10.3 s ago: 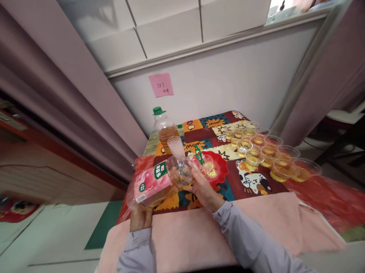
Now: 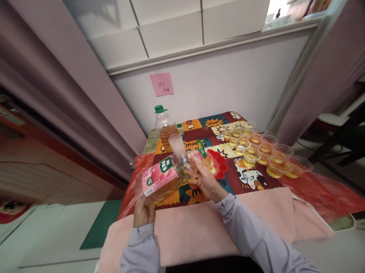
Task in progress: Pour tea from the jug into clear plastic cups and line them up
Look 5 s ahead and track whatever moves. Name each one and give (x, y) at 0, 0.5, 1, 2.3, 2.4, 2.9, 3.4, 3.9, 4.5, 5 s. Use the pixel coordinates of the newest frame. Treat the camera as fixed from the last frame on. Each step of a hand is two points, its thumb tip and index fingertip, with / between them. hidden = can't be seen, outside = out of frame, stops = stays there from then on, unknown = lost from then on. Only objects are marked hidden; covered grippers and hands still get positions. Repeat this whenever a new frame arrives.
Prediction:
clear tea jug with pink label: (167, 177) (160, 181) (158, 176) (157, 174) (157, 174) (156, 173) (157, 177) stops
clear plastic cup: (209, 162) (209, 162) (201, 167) (254, 160) (260, 162) (263, 165) (259, 166) stops
left hand: (147, 187)/(143, 173) (157, 199)/(137, 183) (162, 195)/(137, 184) (161, 190)/(135, 181) (161, 189)/(135, 180) (160, 189)/(135, 180) (160, 191)/(133, 183) (158, 194)/(133, 186) stops
right hand: (193, 161)/(189, 160) (175, 165)/(177, 159) (183, 158)/(185, 152) (248, 166)/(252, 145) (256, 169)/(259, 149) (258, 169)/(261, 156) (241, 159)/(242, 147) (203, 192)/(197, 172) (196, 172)/(195, 164) (177, 146)/(176, 149)

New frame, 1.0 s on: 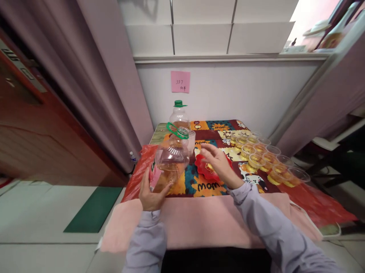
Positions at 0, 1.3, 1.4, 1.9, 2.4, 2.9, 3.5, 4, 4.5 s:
clear tea jug with pink label: (169, 165) (167, 162) (168, 162) (168, 162) (168, 166) (166, 168) stops
clear plastic cup: (209, 163) (259, 164) (264, 167) stops
clear plastic cup: hidden hidden hidden hidden hidden hidden hidden (188, 137) (193, 122)
left hand: (171, 182)/(149, 168) (171, 177)/(146, 165) (170, 177)/(147, 165) (170, 176)/(146, 164) (170, 178)/(145, 166) (167, 181)/(144, 169) (165, 183)/(142, 172) (167, 183)/(144, 171) (167, 185)/(145, 173)
right hand: (201, 149)/(199, 145) (254, 168)/(260, 149) (260, 172)/(265, 154) (262, 172)/(265, 162) (251, 159)/(252, 150) (207, 186)/(204, 168) (203, 168)/(202, 160) (190, 140)/(187, 143) (193, 128)/(193, 130)

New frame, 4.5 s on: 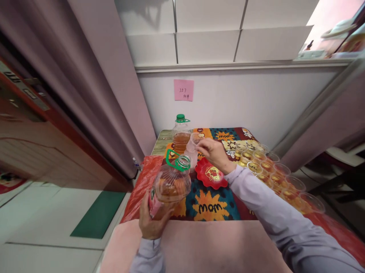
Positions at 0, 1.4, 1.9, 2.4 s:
clear tea jug with pink label: (169, 189) (182, 187) stops
clear plastic cup: (197, 142) (220, 169) stops
left hand: (168, 206)/(147, 193) (180, 209)/(161, 190) (164, 194)/(161, 189) (164, 188)/(162, 183)
right hand: (197, 147)/(197, 149) (204, 191)/(198, 167) (209, 182)/(200, 168) (210, 175)/(201, 166)

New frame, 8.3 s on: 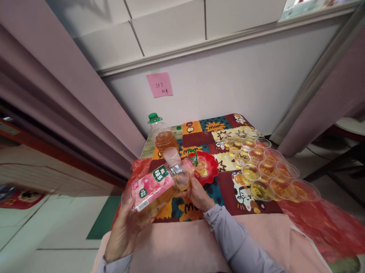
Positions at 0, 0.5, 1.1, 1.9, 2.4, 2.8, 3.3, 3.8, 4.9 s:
clear tea jug with pink label: (160, 188) (160, 188) (160, 188) (162, 194) (152, 199) (156, 197) (154, 197) (156, 196) (158, 196)
clear plastic cup: (201, 165) (201, 165) (201, 165) (201, 165) (201, 165) (198, 167) (200, 165) (202, 148) (216, 140)
right hand: (190, 171)/(178, 169) (190, 172)/(178, 170) (189, 172)/(178, 170) (178, 186)/(179, 171) (158, 203)/(163, 177) (190, 171)/(191, 154) (196, 168)/(194, 155) (200, 149)/(200, 135) (213, 141)/(217, 133)

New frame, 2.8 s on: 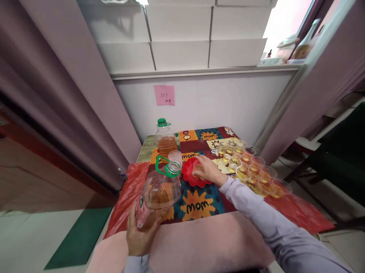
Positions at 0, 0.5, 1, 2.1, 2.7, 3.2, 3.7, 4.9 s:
clear plastic cup: (198, 170) (199, 169) (202, 153) (213, 147) (212, 150) stops
clear plastic cup: hidden hidden hidden hidden (175, 158) (177, 156) (199, 169) (199, 177)
right hand: (192, 173)/(193, 158) (197, 171)/(195, 159) (201, 153)/(200, 141) (210, 148)/(213, 141) (177, 162)/(174, 159) (177, 161)/(177, 161) (200, 166)/(199, 168) (214, 181)/(212, 174)

